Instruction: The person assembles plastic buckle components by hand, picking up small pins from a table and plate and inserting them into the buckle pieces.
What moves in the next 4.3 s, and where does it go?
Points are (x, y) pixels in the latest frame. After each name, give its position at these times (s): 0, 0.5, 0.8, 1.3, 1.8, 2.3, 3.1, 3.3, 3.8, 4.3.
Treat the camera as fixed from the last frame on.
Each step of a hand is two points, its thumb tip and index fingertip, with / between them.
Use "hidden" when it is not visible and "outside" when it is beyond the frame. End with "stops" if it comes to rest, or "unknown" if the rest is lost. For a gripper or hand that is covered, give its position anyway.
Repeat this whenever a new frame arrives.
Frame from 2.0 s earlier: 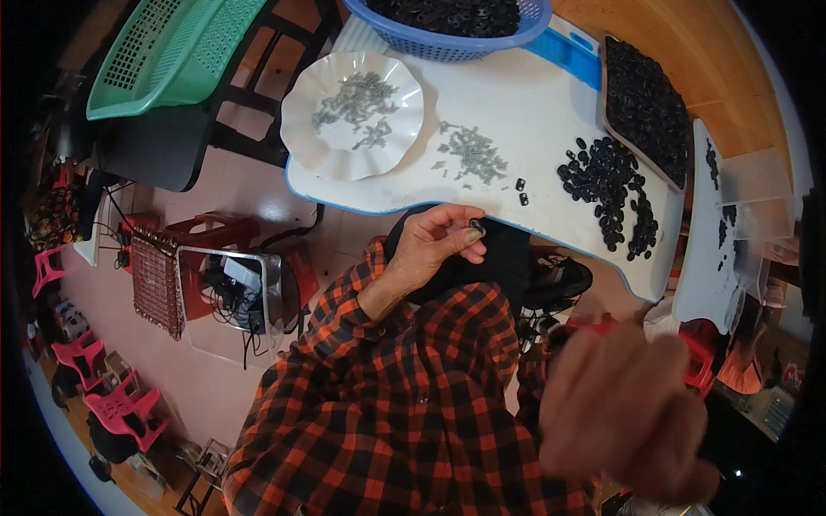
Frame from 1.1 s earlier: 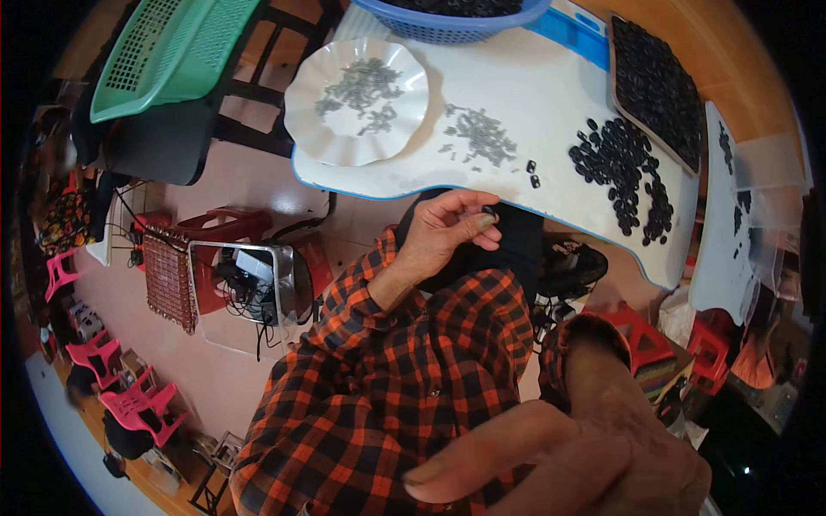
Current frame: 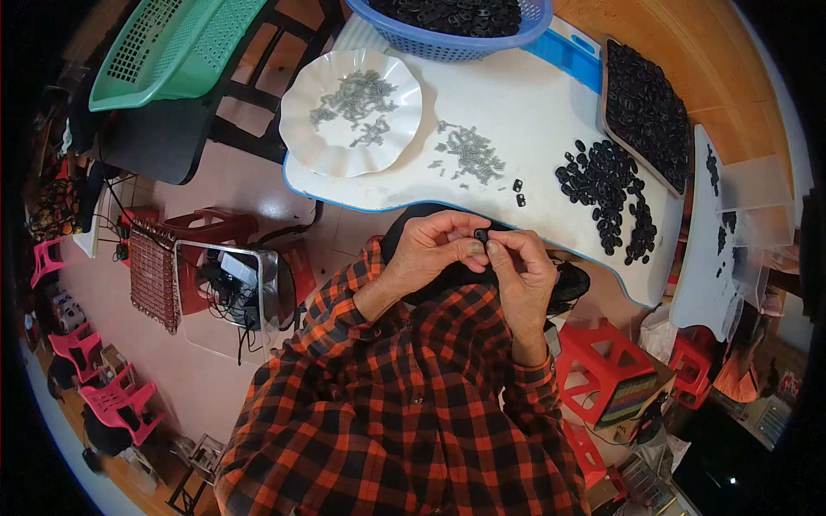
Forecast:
left hand: (476, 243)/(487, 223) (474, 241)/(488, 222) (477, 245)/(489, 225) (469, 233)/(480, 215) (461, 228)/(476, 211) (462, 231)/(479, 212) (466, 231)/(479, 217) stops
right hand: (495, 246)/(495, 236) (499, 245)/(499, 237) (494, 247)/(497, 240) (510, 226)/(512, 219) (517, 195)/(516, 184) (516, 192)/(515, 188) (522, 185)/(522, 179) (519, 188)/(521, 178) (531, 178)/(531, 169) (524, 180)/(529, 171)

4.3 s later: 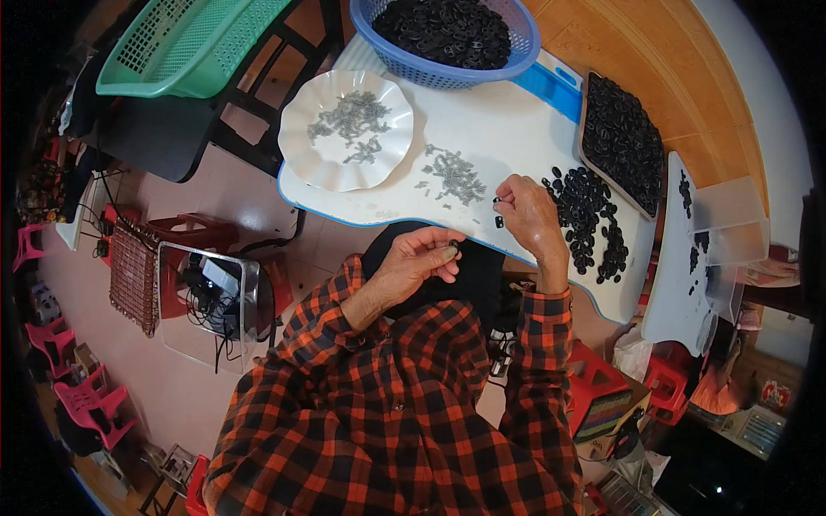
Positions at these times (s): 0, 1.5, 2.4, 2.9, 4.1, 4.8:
black oval plastic buckle shell: (453, 245) (468, 247) (503, 245) (511, 232) stops
small black plastic buckle insert: (497, 201) (484, 246) (519, 250) (527, 250) (515, 245) (509, 246)
left hand: (449, 251)/(461, 239) (454, 244)/(465, 237) (497, 246)/(499, 236) (499, 238)/(502, 229) (487, 261)/(486, 259) (484, 273)/(492, 266)
right hand: (503, 203)/(507, 194) (492, 249)/(490, 241) (518, 252)/(516, 250) (525, 252)/(524, 251) (510, 251)/(512, 242) (508, 252)/(507, 249)

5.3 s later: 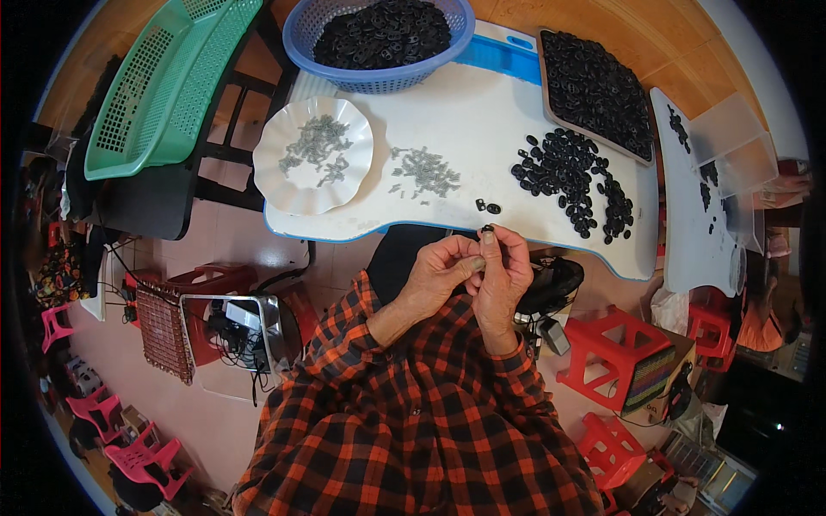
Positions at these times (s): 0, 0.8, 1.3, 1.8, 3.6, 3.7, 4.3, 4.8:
small black plastic buckle insert: (487, 228) (477, 234) (470, 233) (463, 235) (463, 243) stops
left hand: (479, 260)/(483, 258) (457, 241)/(460, 238) (452, 238)/(462, 236) (445, 231)/(456, 238) stops
right hand: (492, 235)/(492, 232) (483, 241)/(485, 233) (478, 242)/(478, 234) (472, 245)/(472, 230) (468, 251)/(470, 242) stops

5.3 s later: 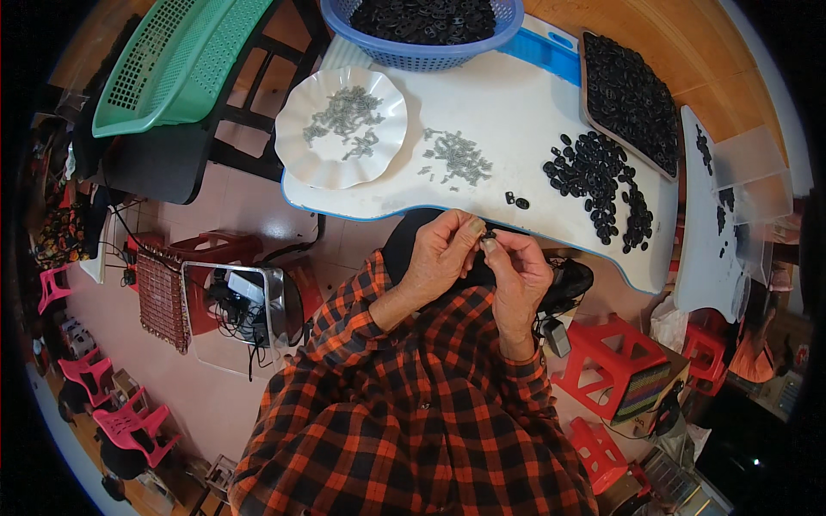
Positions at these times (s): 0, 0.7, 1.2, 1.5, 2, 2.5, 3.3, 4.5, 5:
small black plastic buckle insert: (489, 235) (489, 235) (489, 236) (491, 234) (492, 235) (490, 237) (492, 237) (493, 233) (533, 232)
left hand: (475, 224)/(481, 235) (475, 222)/(480, 236) (479, 228)/(478, 238) (480, 226)/(483, 235) (480, 228)/(480, 231) (481, 226)/(479, 229) (482, 229)/(480, 229) (485, 226)/(481, 230) (513, 214)/(512, 202)
right hand: (492, 245)/(495, 237) (490, 244)/(495, 237) (491, 244)/(498, 239) (494, 241)/(498, 235) (496, 243)/(499, 235) (494, 244)/(499, 240) (493, 246)/(497, 240) (496, 242)/(498, 235) (535, 238)/(537, 232)

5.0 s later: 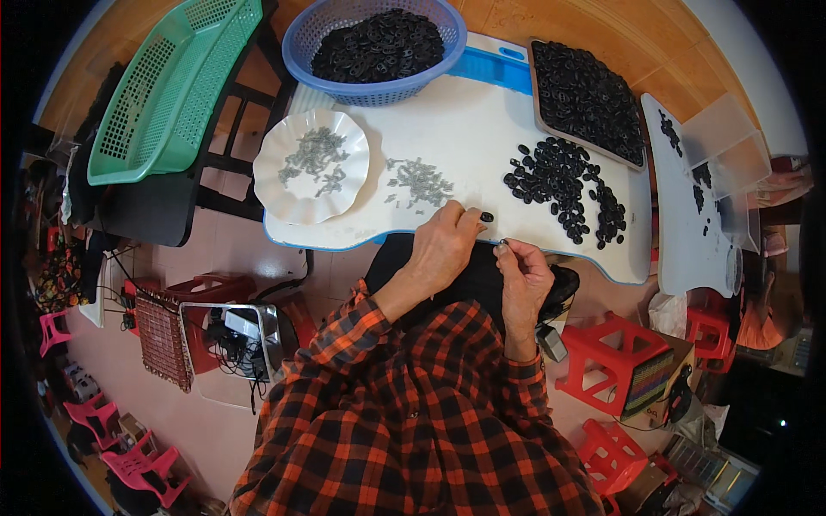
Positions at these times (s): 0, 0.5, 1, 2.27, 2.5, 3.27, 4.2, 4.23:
black oval plastic buckle shell: (487, 217) (489, 218) (483, 242) (468, 249) (467, 249) (467, 248) (461, 245) (460, 245)
small black plastic buckle insert: (502, 243) (501, 243) (503, 242) (483, 246) (482, 246) (483, 245) (475, 251) (476, 251)
left hand: (479, 228)/(477, 216) (486, 224)/(482, 216) (480, 249)/(479, 241) (468, 260)/(474, 241) (467, 261)/(473, 241) (467, 260)/(473, 240) (463, 257)/(468, 236) (463, 257)/(468, 236)
right hand: (504, 248)/(506, 242) (504, 249)/(505, 242) (507, 248)/(509, 244) (489, 254)/(488, 246) (488, 253)/(487, 246) (489, 253)/(488, 245) (485, 257)/(485, 252) (485, 257)/(485, 252)

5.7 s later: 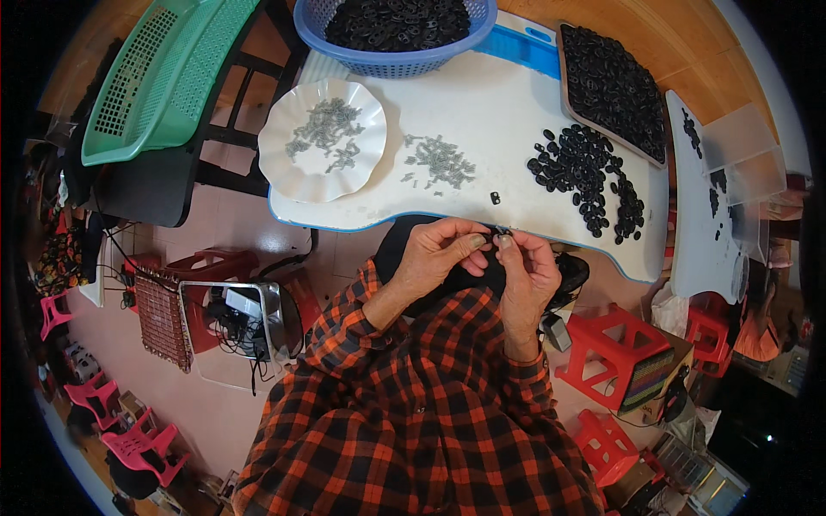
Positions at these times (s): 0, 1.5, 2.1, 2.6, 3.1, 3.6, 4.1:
small black plastic buckle insert: (503, 232) (492, 238) (490, 239) (487, 242) stops
left hand: (478, 238)/(488, 230) (478, 246)/(484, 223) (480, 249)/(486, 227) (480, 251)/(487, 230) stops
right hand: (506, 241)/(510, 234) (499, 247)/(500, 241) (496, 245)/(496, 240) (495, 247)/(494, 243) stops

